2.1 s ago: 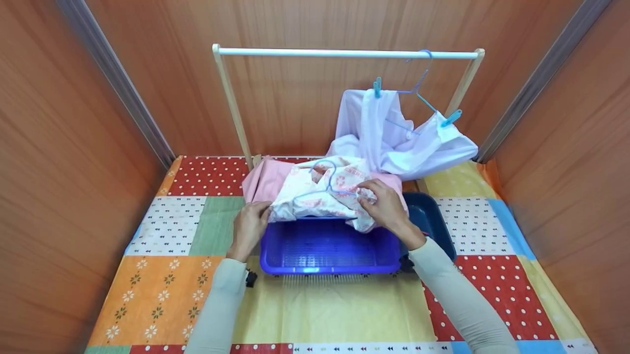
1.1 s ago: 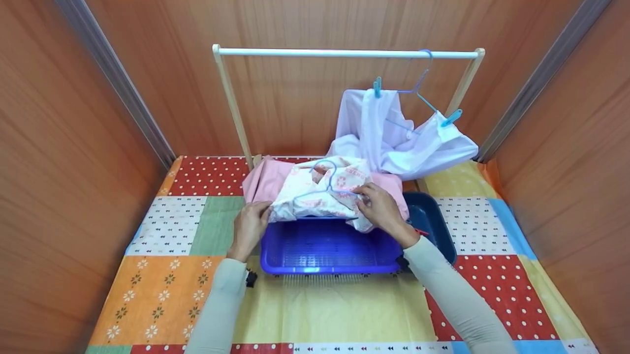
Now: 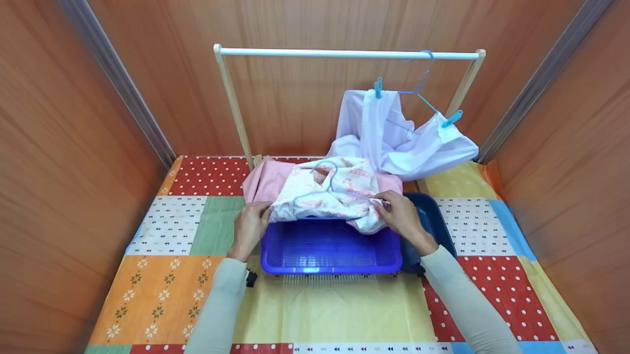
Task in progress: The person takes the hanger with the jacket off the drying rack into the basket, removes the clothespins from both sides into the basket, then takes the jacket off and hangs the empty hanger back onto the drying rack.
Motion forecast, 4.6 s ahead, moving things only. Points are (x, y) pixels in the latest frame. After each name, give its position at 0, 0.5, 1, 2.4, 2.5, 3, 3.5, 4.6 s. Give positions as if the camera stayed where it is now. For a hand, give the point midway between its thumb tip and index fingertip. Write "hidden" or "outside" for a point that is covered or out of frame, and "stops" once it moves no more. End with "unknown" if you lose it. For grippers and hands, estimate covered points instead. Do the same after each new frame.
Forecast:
right hand: (370, 202) (379, 202) (368, 199) (379, 205) (380, 205) (384, 206) (388, 207) (390, 208)

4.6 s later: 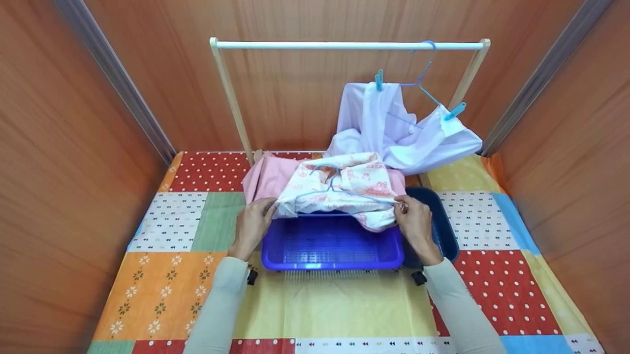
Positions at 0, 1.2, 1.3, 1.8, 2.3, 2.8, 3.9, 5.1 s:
right hand: (392, 202) (396, 201) (397, 201) (401, 198) (397, 198) (394, 203) (384, 194) (404, 194)

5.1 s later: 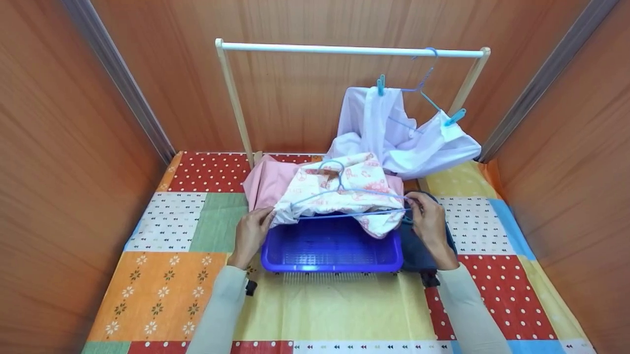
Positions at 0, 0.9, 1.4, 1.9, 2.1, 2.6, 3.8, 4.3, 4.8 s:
light blue wire hanger: (341, 197) (372, 194) (379, 180) (379, 153) (377, 144) (356, 129) (327, 90) (312, 86) (302, 90)
right hand: (404, 197) (437, 198) (446, 193) (441, 178) (437, 172) (418, 157) (384, 119) (370, 113) (359, 116)

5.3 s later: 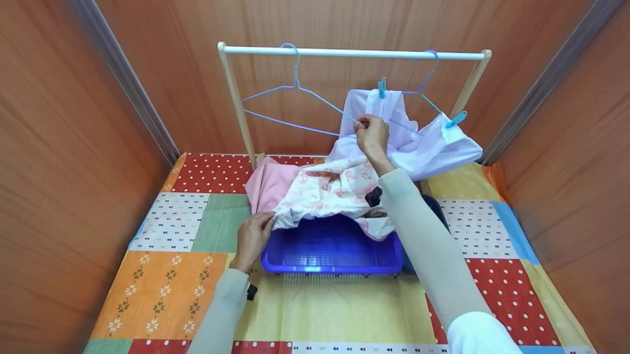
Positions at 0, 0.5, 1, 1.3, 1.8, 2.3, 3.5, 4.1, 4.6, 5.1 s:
left hand: (272, 216) (272, 216) (272, 215) (272, 216) (272, 215) (270, 215) (272, 215) (295, 220) (304, 236) (281, 214)
right hand: (353, 123) (348, 126) (360, 133) (371, 143) (393, 171) (400, 193) (389, 209) (368, 212) (355, 230) (378, 206)

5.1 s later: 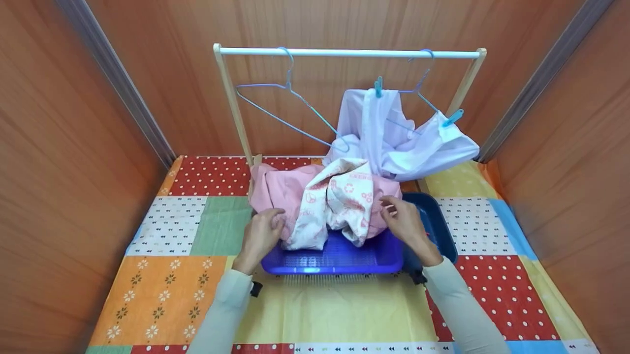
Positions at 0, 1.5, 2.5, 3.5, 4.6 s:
left hand: (280, 216) (262, 204) (267, 187) (295, 189) (328, 230)
right hand: (377, 205) (389, 189) (391, 172) (371, 169) (335, 228)

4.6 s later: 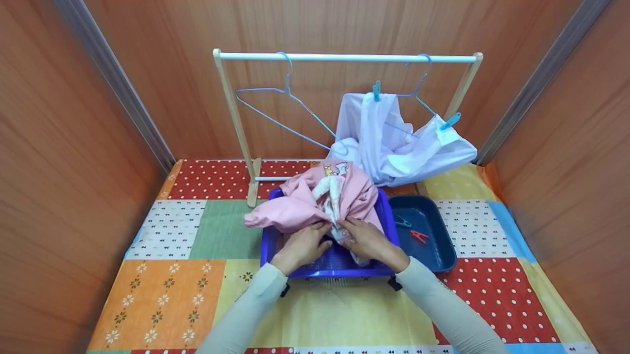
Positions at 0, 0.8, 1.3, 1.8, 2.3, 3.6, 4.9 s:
left hand: (327, 233) (293, 216) (291, 227) (314, 223) (320, 239) (306, 178) (307, 180)
right hand: (334, 231) (357, 206) (355, 210) (343, 225) (344, 230) (341, 173) (344, 172)

